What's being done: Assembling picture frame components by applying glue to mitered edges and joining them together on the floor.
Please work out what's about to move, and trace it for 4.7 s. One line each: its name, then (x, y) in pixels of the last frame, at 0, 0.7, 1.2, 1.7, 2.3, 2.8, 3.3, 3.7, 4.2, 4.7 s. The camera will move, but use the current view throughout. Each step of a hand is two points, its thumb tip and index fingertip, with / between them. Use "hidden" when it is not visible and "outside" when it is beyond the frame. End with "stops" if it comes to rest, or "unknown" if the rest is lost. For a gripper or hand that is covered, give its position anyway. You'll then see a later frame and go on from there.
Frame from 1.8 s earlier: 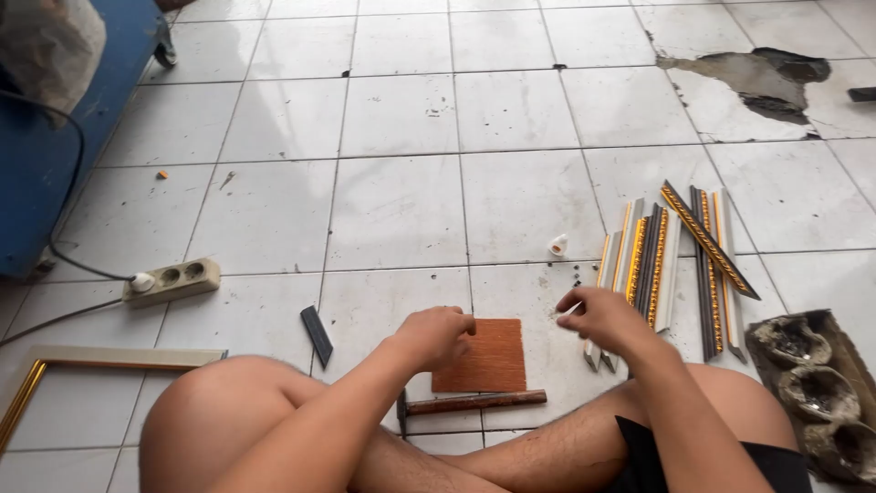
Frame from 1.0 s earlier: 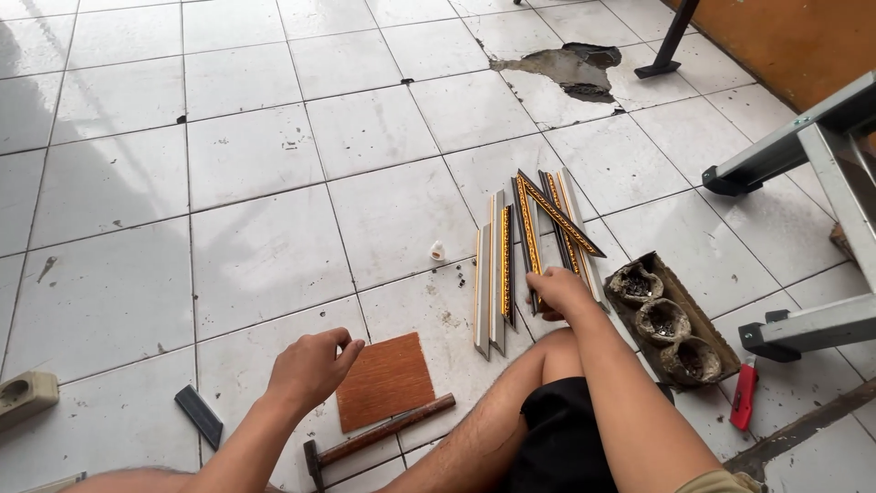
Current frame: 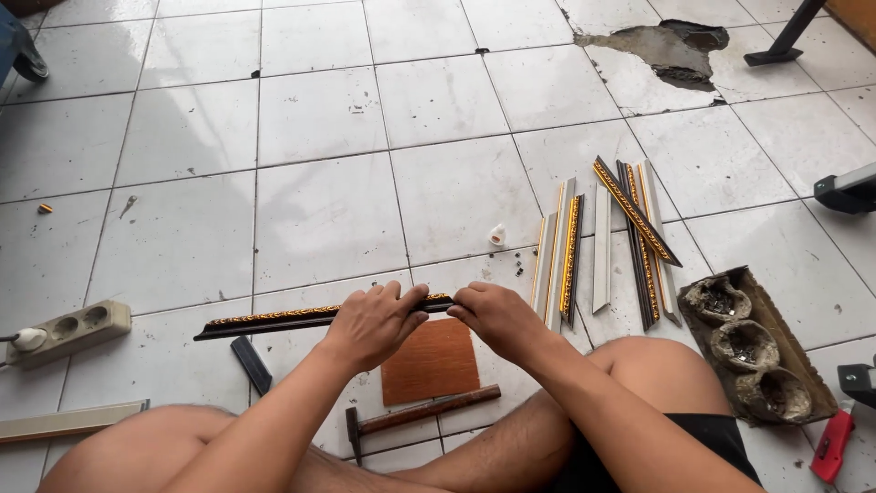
long black and gold frame molding: (326, 316) (331, 292) (333, 290) (332, 284) (332, 284) (332, 284) (337, 285) (337, 307) stops
short black and gold frame molding: (572, 257) (584, 259) (580, 270) (572, 224) (373, 242) (382, 210) (439, 186) (426, 210) stops
left hand: (421, 308)/(421, 294) (404, 304)/(413, 276) (430, 325)/(437, 298) (425, 293)/(424, 280) (356, 240)/(391, 266) (363, 214)/(417, 227) (423, 294)/(421, 276) stops
right hand: (456, 304)/(457, 305) (575, 299)/(589, 313) (558, 314)/(588, 323) (580, 265)/(573, 264) (398, 322)/(414, 349) (408, 276)/(400, 277) (445, 253)/(446, 249) (444, 264)/(450, 262) (441, 263)/(450, 278) (439, 265)/(450, 280)

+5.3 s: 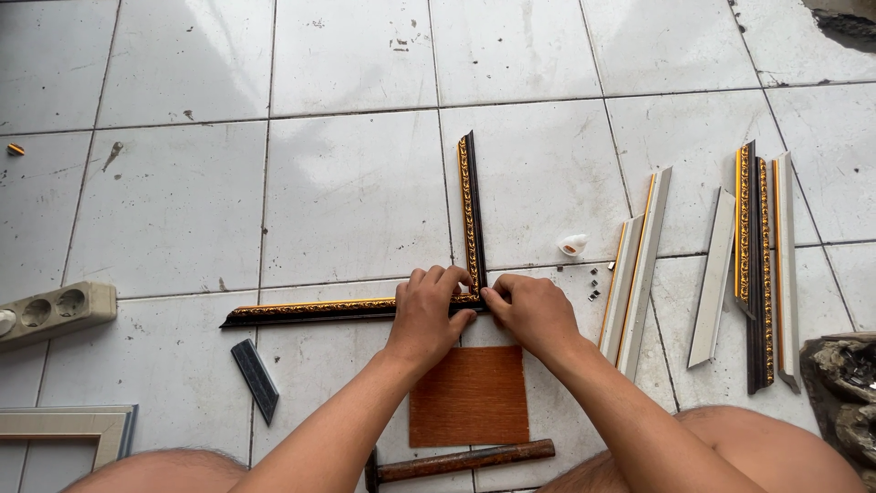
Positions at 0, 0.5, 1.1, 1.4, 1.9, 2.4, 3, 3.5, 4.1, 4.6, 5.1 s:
small white glue bottle: (572, 245) (572, 245) (572, 245) (572, 245) (580, 246) (530, 316) (512, 325) stops
right hand: (489, 291)/(497, 309) (497, 307)/(499, 310) (537, 327)/(537, 317) (574, 310)/(574, 299) (566, 247)/(570, 229) (525, 338)/(528, 311) (514, 347)/(527, 335) (510, 342)/(527, 333) stops

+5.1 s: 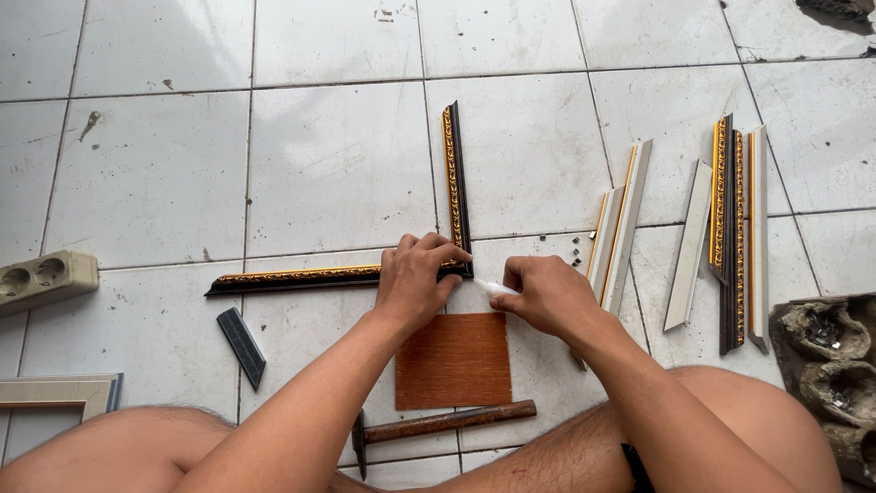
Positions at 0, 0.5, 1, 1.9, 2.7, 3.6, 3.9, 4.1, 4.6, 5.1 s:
small white glue bottle: (498, 290) (499, 289) (498, 290) (499, 289) (572, 215) (562, 217) stops
right hand: (496, 302)/(514, 298) (496, 302)/(515, 296) (498, 301)/(515, 295) (500, 301)/(515, 295) (562, 227)/(575, 209) (484, 277)/(488, 251) (484, 274)/(482, 250) (507, 269)/(491, 251) (500, 288)/(501, 261) (500, 278)/(504, 256)

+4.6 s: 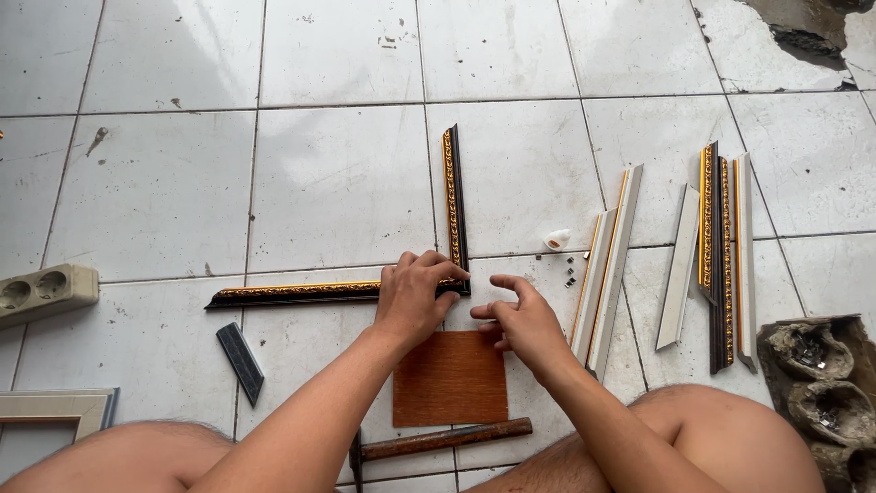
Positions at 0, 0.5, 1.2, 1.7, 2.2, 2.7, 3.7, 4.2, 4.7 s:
long black and gold frame molding: (338, 292) (338, 293) (338, 293) (338, 291) (339, 291) (339, 293) (362, 326) (350, 355) (345, 259)
short black and gold frame molding: (456, 208) (456, 208) (456, 208) (455, 208) (456, 208) (457, 210) (492, 253) (500, 313) (557, 273)
left hand: (451, 297)/(460, 281) (452, 296)/(461, 281) (451, 297)/(461, 282) (451, 292)/(459, 284) (453, 295)/(455, 297) (458, 271)/(430, 287) (480, 311)/(479, 300) (422, 377)/(397, 373) (438, 345)/(417, 306)
right hand: (495, 310)/(496, 284) (496, 300)/(499, 278) (498, 290)/(505, 272) (519, 261)/(510, 275) (520, 262)/(512, 274) (518, 262)/(510, 274) (507, 290)/(487, 300) (499, 340)/(473, 349) (484, 348)/(479, 335)

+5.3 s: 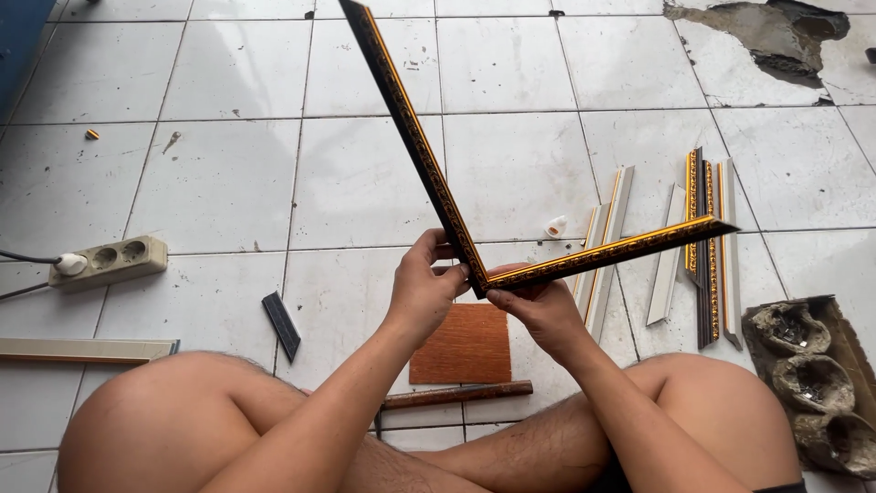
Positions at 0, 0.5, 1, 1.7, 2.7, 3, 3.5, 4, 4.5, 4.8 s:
long black and gold frame molding: (419, 153) (410, 156) (412, 149) (432, 134) (453, 133) (451, 130) (423, 125) (425, 128) (429, 131) (438, 143)
short black and gold frame molding: (609, 253) (615, 243) (619, 254) (620, 297) (568, 362) (592, 330) (593, 316) (591, 311) (590, 314) (589, 325)
left hand: (463, 271)/(460, 238) (463, 266)/(456, 233) (464, 269)/(456, 234) (473, 283)/(494, 231) (465, 281)/(479, 256) (475, 289)/(488, 247) (476, 261)/(485, 248) (475, 265)/(487, 250) (472, 268)/(486, 247) (465, 286)/(491, 243)

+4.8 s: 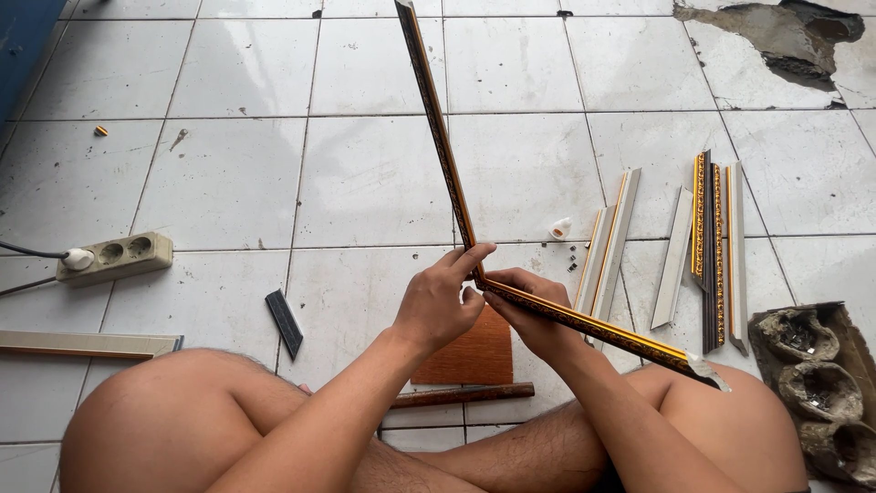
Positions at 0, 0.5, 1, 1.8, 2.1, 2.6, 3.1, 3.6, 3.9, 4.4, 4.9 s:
long black and gold frame molding: (442, 144) (451, 131) (452, 127) (470, 124) (483, 122) (489, 125) (494, 124) (497, 126) stops
short black and gold frame molding: (594, 329) (569, 359) (567, 361) (539, 374) (537, 375) (529, 382) stops
small white glue bottle: (560, 229) (560, 229) (560, 229) (572, 226) (554, 226) (526, 282) stops
left hand: (469, 288)/(495, 245) (467, 291)/(485, 253) (469, 280)/(483, 249) (472, 284)/(485, 259) (477, 279)/(490, 258) stops
right hand: (488, 295)/(483, 278) (472, 293)/(474, 275) (474, 302)/(474, 268) (562, 229)/(564, 217) (536, 233)/(531, 228) (515, 298)/(513, 294) (512, 298)/(511, 294) (509, 295)/(516, 300) (510, 294)/(521, 303) stops

